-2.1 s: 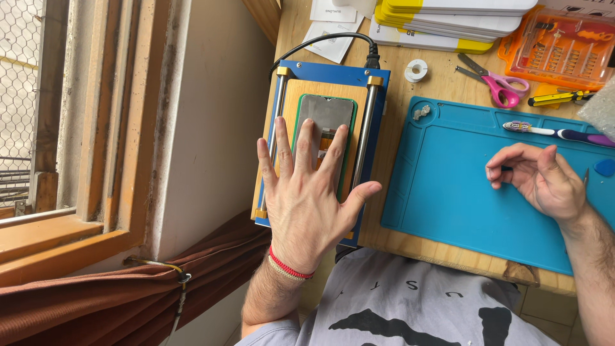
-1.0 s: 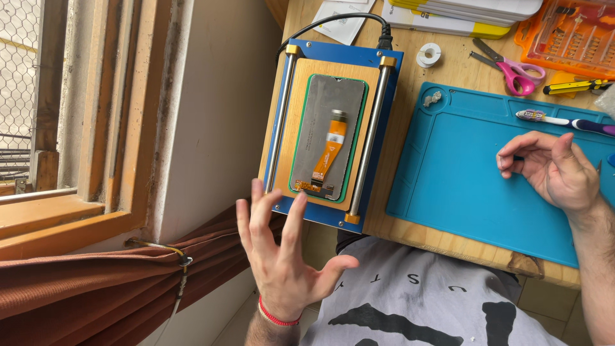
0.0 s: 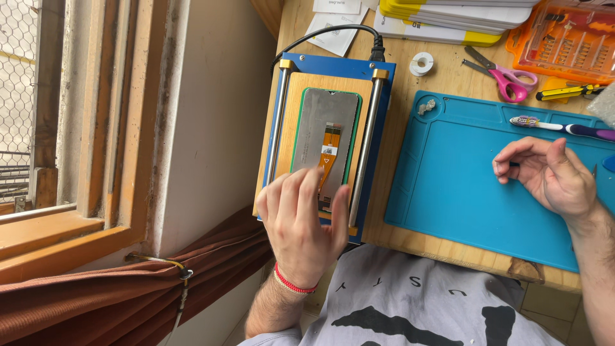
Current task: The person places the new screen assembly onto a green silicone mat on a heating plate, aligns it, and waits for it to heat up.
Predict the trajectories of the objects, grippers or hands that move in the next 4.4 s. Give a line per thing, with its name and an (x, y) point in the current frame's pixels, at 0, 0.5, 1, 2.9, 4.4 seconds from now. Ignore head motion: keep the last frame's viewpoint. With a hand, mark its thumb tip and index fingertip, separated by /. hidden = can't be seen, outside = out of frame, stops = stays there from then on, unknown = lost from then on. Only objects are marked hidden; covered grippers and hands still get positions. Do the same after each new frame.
left hand: (349, 192)/(321, 175) (324, 181)/(296, 157) (324, 189)/(284, 159) (573, 186)/(592, 164) (563, 184)/(560, 154)
right hand: (559, 144)/(500, 163) (396, 231)/(369, 181) (358, 206)/(323, 146) (559, 185)/(512, 129) (504, 190)/(490, 159)

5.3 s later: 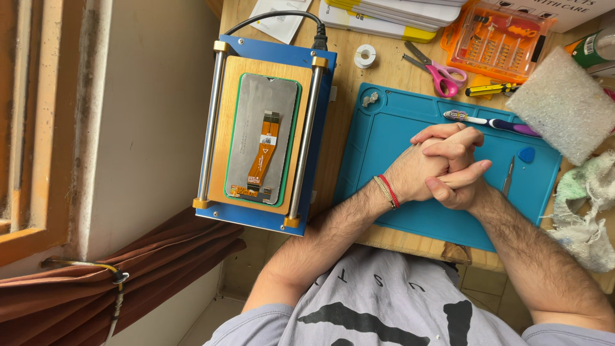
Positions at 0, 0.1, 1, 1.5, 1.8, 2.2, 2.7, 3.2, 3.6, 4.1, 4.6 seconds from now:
left hand: (482, 178)/(483, 152) (482, 178)/(483, 153) (483, 176)/(480, 153) (482, 179)/(481, 155) (481, 179)/(481, 155) (479, 178)/(480, 154) (482, 178)/(480, 154) (481, 179)/(480, 155) (483, 178)/(481, 154) (481, 182)/(475, 166) (484, 180)/(484, 156)
right hand: (422, 172)/(432, 147) (435, 186)/(422, 155) (431, 189)/(426, 159) (435, 180)/(427, 160) (444, 184)/(427, 158) (441, 184)/(427, 159) (435, 186)/(422, 156) (437, 186)/(426, 160) stops

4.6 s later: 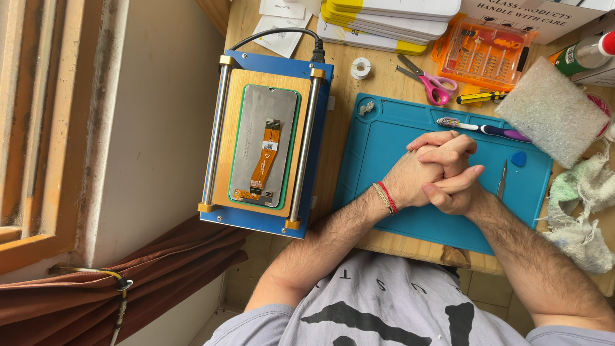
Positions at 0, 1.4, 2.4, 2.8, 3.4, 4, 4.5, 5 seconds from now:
left hand: (475, 181)/(475, 159) (477, 182)/(476, 159) (476, 182)/(476, 160) (476, 182)/(475, 159) (475, 182)/(474, 160) (475, 182)/(475, 159) (478, 179)/(475, 155) (461, 170)/(457, 164)
right hand: (428, 191)/(421, 164) (430, 192)/(421, 164) (433, 191)/(423, 163) (427, 191)/(421, 164) (433, 186)/(420, 165) (416, 194)/(409, 162) (429, 186)/(421, 162) (448, 145)/(435, 139)

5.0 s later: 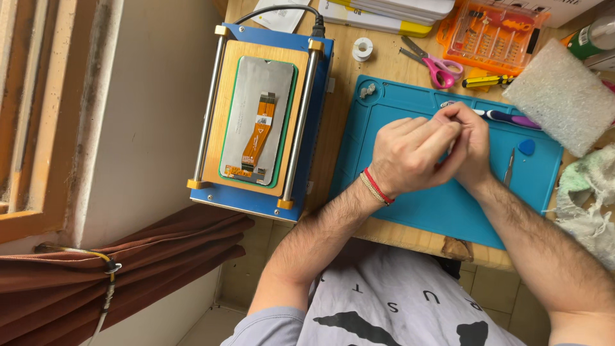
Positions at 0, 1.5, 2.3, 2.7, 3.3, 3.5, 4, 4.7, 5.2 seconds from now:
white foam wrap sheet: (563, 98) (563, 98) (563, 98) (563, 98) (563, 98) (563, 98) (594, 90) (498, 158) (463, 190)
metal tweezers: (509, 170) (509, 170) (509, 170) (509, 170) (499, 187) (496, 187) (493, 188) (416, 72) (454, 90)
left hand: (464, 146)/(460, 140) (311, 162)/(281, 112) (510, 188)/(492, 185) (501, 173)/(486, 170) (491, 205)/(497, 208) (494, 202)/(490, 205) (502, 205)/(503, 213) (408, 91)/(400, 87) (433, 100)/(431, 95)
right hand: (450, 125)/(437, 121) (414, 141)/(414, 149) (447, 124)/(443, 130) (529, 148)/(542, 145) (518, 154)/(524, 144) (513, 150)/(525, 143) (588, 109)/(593, 84) (468, 186)/(455, 180) (433, 229)/(439, 196)

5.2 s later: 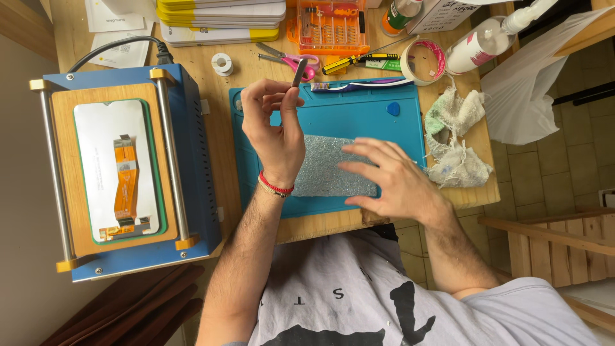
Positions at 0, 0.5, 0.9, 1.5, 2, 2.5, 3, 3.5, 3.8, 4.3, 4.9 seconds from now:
metal tweezers: (298, 79) (305, 79) (307, 78) (307, 77) (310, 76) (344, 108) (347, 86) stops
purple and white toothbrush: (361, 85) (361, 85) (361, 85) (359, 86) (355, 72) (363, 71) stops
left hand: (289, 93)/(283, 88) (296, 93)/(292, 91) (298, 93)/(293, 92) (298, 95)/(295, 99) (300, 95)/(296, 99) (340, 112)/(339, 112) (328, 95)/(318, 95) (360, 118)/(354, 102) (370, 142)/(368, 140) (332, 95)/(331, 95) (348, 110)/(344, 72)
right hand: (345, 207)/(339, 176) (375, 146)/(373, 140) (394, 122)/(394, 115) (368, 93)/(368, 79) (364, 81)/(362, 70) (348, 114)/(345, 113) (373, 81)/(373, 62) (321, 159)/(327, 135) (309, 190)/(323, 169) (346, 115)/(345, 106) (352, 108)/(350, 104)

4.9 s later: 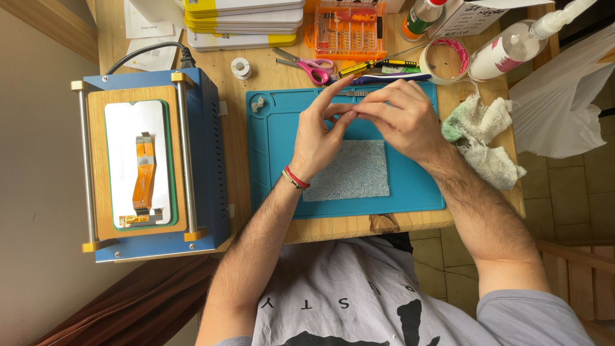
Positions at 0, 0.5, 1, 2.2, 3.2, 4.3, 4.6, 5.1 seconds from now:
left hand: (357, 118)/(354, 80) (354, 121)/(341, 72) (364, 117)/(370, 111) (367, 117)/(367, 112) (361, 115)/(359, 111) (359, 115)/(361, 113) stops
right hand: (360, 115)/(358, 112) (374, 97)/(373, 96) (366, 111)/(366, 111) stops

